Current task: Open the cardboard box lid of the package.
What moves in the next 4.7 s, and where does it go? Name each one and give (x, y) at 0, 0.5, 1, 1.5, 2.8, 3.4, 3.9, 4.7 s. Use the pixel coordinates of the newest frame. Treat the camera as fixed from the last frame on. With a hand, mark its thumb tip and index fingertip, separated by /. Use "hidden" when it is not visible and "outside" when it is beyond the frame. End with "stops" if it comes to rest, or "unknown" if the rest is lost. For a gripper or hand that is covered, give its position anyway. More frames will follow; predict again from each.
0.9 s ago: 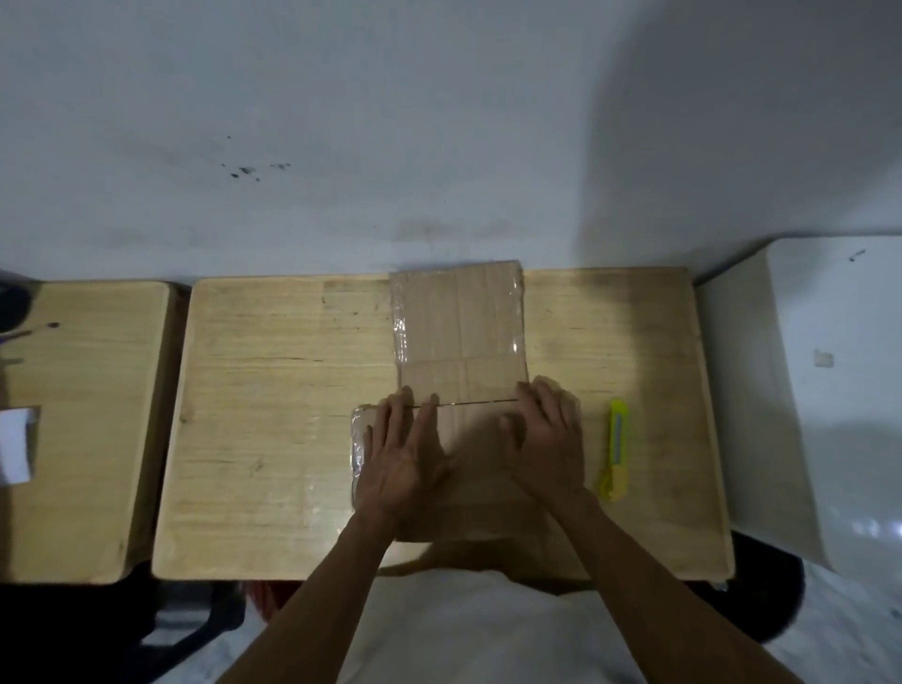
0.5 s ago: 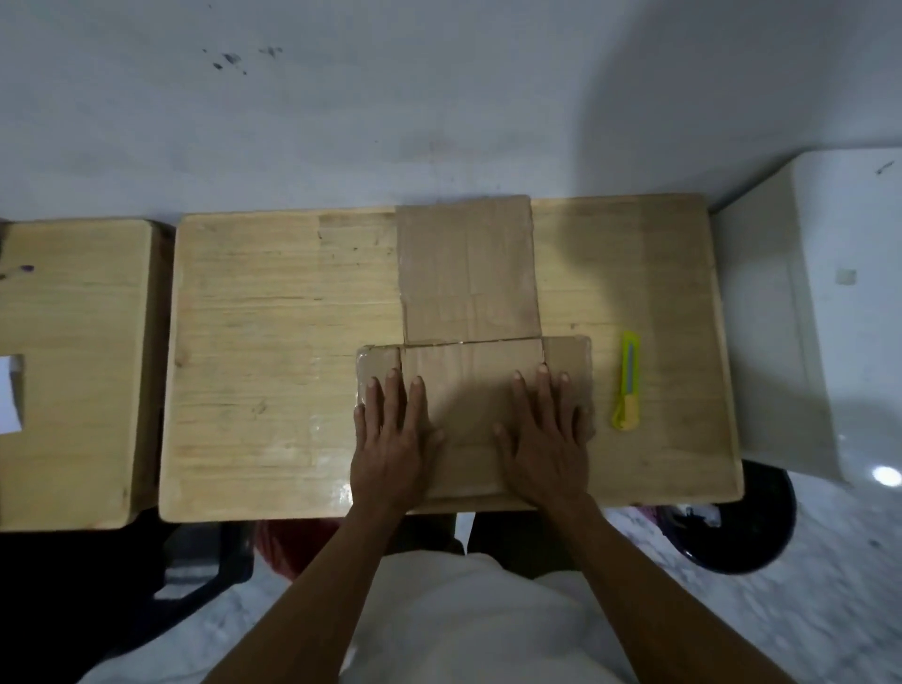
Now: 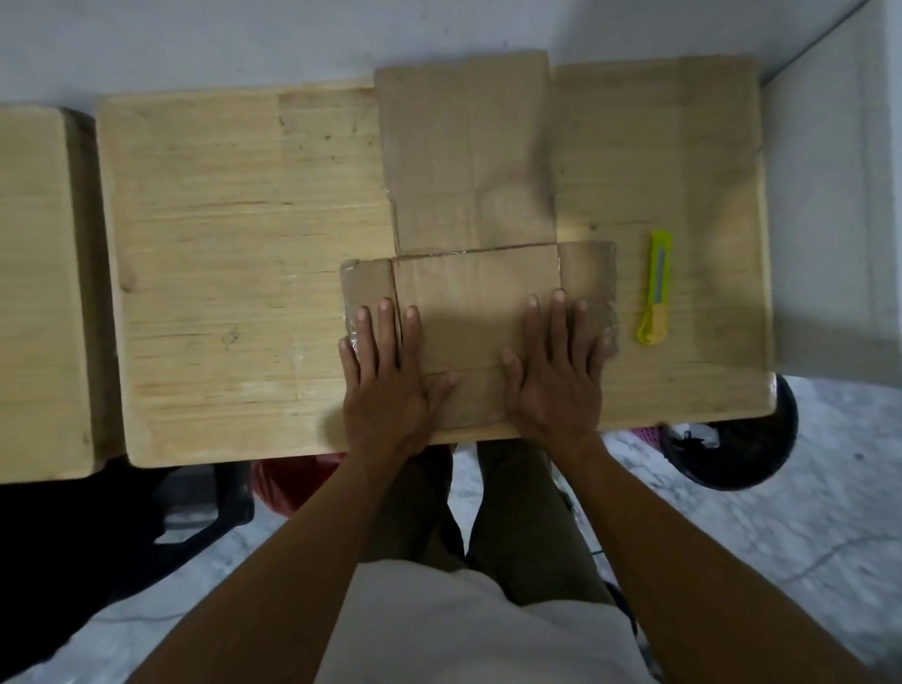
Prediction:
flattened brown cardboard box: (475, 268) (481, 278) (487, 276) (478, 262) (473, 260) (476, 259) (475, 258) (497, 340)
left hand: (452, 372)/(403, 314) (407, 342)/(340, 319) (396, 310)/(338, 297) (459, 334)/(428, 288) (427, 278)/(396, 228) (413, 255)/(406, 240) (407, 231)/(412, 225) (434, 208)/(463, 260)
right hand: (512, 352)/(539, 303) (585, 328)/(621, 292) (611, 287)/(629, 259) (522, 334)/(528, 285) (517, 282)/(535, 229) (506, 250)/(571, 196) (501, 237)/(569, 176) (565, 233)/(541, 214)

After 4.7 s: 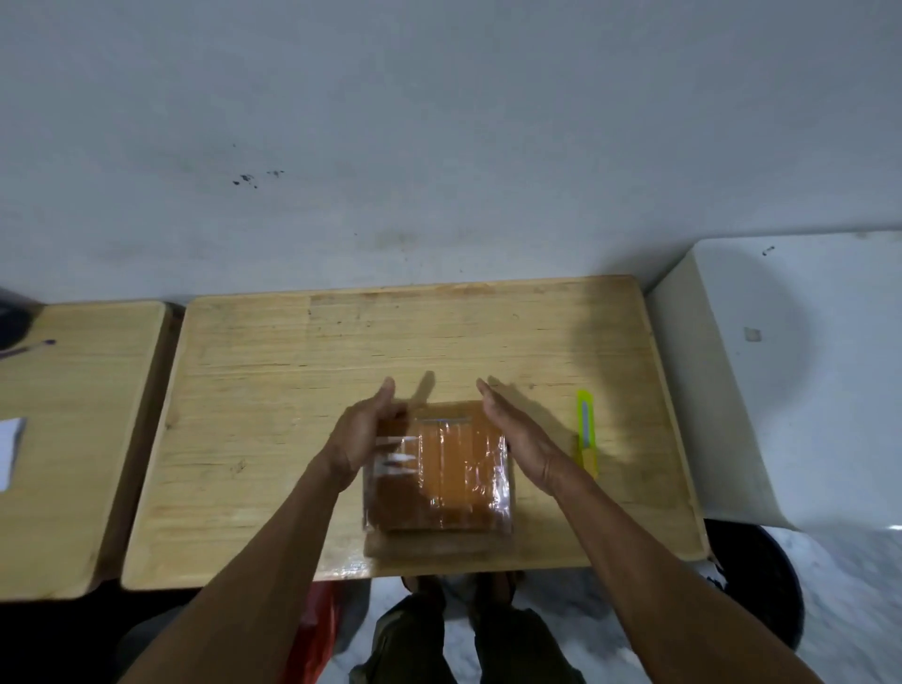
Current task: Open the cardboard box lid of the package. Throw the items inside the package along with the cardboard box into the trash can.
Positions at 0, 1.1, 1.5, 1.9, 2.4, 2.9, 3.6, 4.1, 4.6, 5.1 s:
flattened brown cardboard box: (440, 472) (439, 480) (439, 472) (439, 466) (439, 467) (439, 474) (467, 543) outside outside outside
left hand: (394, 375)/(419, 410) (421, 466)/(397, 426) (420, 461)/(396, 420) (422, 461)/(396, 419) (423, 461)/(396, 417) (416, 460)/(385, 427) (430, 502)/(408, 451) outside outside outside
right hand: (483, 393)/(478, 378) (460, 457)/(481, 413) (458, 452)/(483, 412) (457, 453)/(482, 413) (456, 452)/(480, 411) (465, 461)/(494, 427) (513, 510)/(554, 468) outside outside outside

